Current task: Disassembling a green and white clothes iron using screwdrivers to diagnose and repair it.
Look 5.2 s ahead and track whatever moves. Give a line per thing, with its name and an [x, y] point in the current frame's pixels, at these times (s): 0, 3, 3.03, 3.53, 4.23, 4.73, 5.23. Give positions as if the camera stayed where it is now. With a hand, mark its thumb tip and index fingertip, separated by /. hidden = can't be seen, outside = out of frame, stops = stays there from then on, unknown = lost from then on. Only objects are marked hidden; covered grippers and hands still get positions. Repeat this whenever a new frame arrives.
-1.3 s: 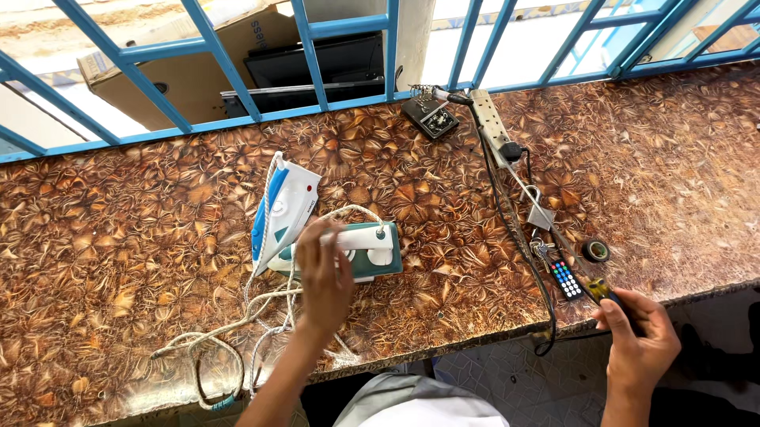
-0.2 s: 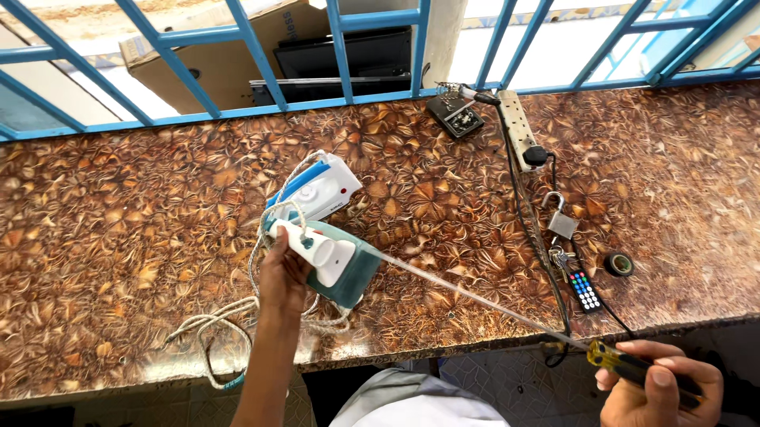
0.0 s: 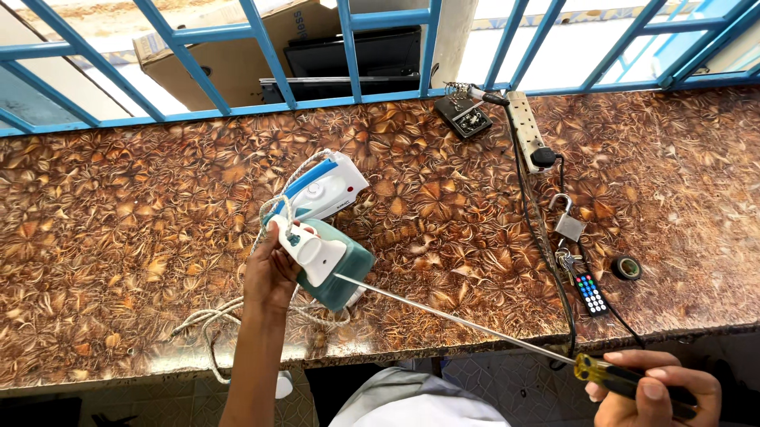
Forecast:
green and white clothes iron: [321, 259] [313, 242] [314, 242] [312, 245] [316, 249] [312, 245] [307, 249]
long screwdriver with black and yellow handle: [546, 352] hidden hidden hidden [492, 333] [486, 339] [483, 336]
left hand: [275, 223]/[295, 224] [288, 225]/[308, 221] [287, 224]/[307, 221] [290, 227]/[307, 224] [292, 233]/[310, 229] [298, 244]/[294, 244] [328, 295]/[333, 300]

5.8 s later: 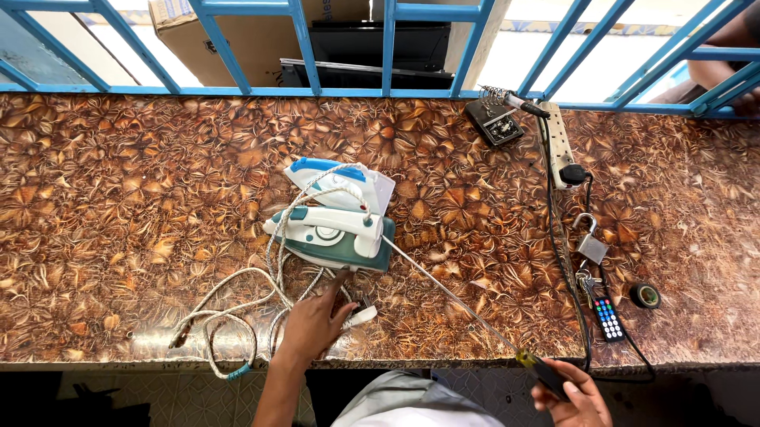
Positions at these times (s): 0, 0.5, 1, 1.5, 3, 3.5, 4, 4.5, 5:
long screwdriver with black and yellow handle: [493, 331] [497, 321] [512, 319] [503, 339] [504, 341] [516, 347] [532, 321] [492, 269] [491, 272]
left hand: [355, 307]/[346, 267] [358, 263]/[341, 248] [385, 266]/[358, 244] [367, 284]/[358, 277] [401, 271]/[407, 262] [390, 267]/[400, 260] [408, 278]/[407, 273] [443, 300]/[447, 294] [450, 310]/[447, 306]
right hand: [569, 387]/[557, 367] [569, 382]/[564, 357] [601, 366]/[584, 345] [592, 378]/[574, 360] [580, 385]/[573, 364] [596, 393]/[590, 373] [592, 382]/[594, 368] [501, 333]/[505, 316] [453, 322]/[451, 306]

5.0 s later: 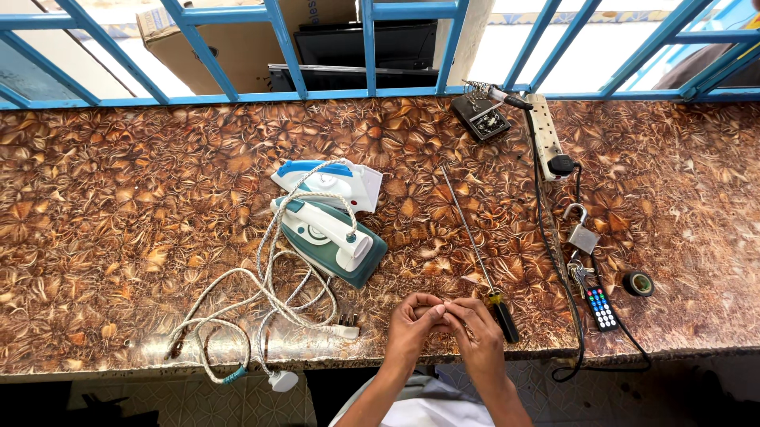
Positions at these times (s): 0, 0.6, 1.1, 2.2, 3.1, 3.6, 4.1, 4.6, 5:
green and white clothes iron: [329, 238] [329, 238] [332, 239] [333, 237] [398, 247] [400, 241] [398, 241] [395, 239] [389, 237]
left hand: [444, 306]/[440, 303] [338, 274]/[333, 260] [336, 272]/[338, 273] [334, 269]/[340, 272] [372, 264]/[363, 237] [381, 256]/[370, 240] [382, 250]/[372, 240] [365, 240]/[377, 232] [370, 243]/[378, 232]
right hand: [447, 318]/[444, 302] [501, 271]/[499, 262] [397, 284]/[417, 249] [351, 254]/[366, 230] [444, 242]/[439, 214] [443, 230]/[439, 205] [443, 228]/[439, 204] [438, 220]/[434, 195] [432, 212]/[428, 188]

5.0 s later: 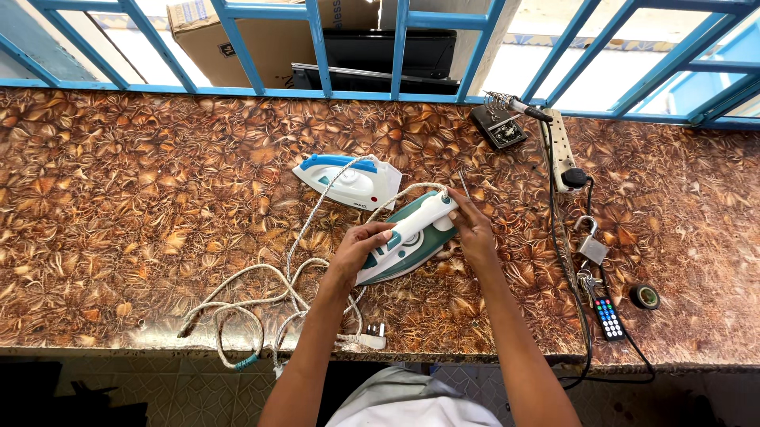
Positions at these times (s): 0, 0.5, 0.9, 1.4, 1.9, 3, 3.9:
left hand: [393, 238]/[399, 228] [403, 243]/[398, 226] [422, 234]/[406, 236] [421, 229]/[405, 237] [406, 242]/[405, 239] [427, 239]/[409, 243] [416, 242]/[401, 240]

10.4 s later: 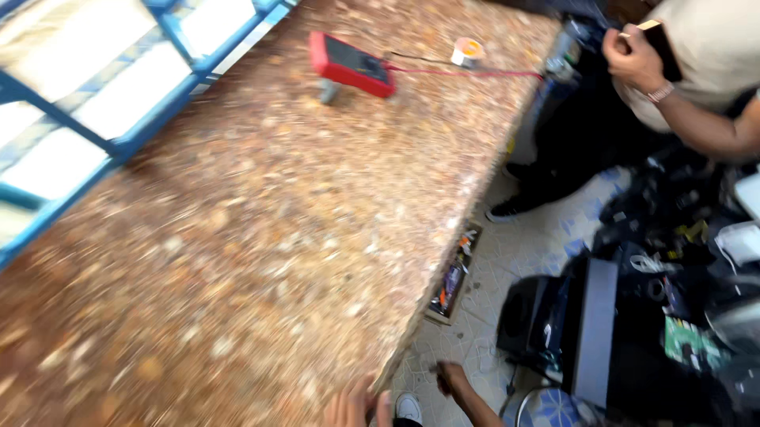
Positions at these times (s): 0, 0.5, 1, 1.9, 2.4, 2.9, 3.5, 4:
left hand: [383, 386]/[374, 373] outside outside outside outside outside outside outside
right hand: [434, 363]/[435, 370] outside outside outside outside outside outside outside

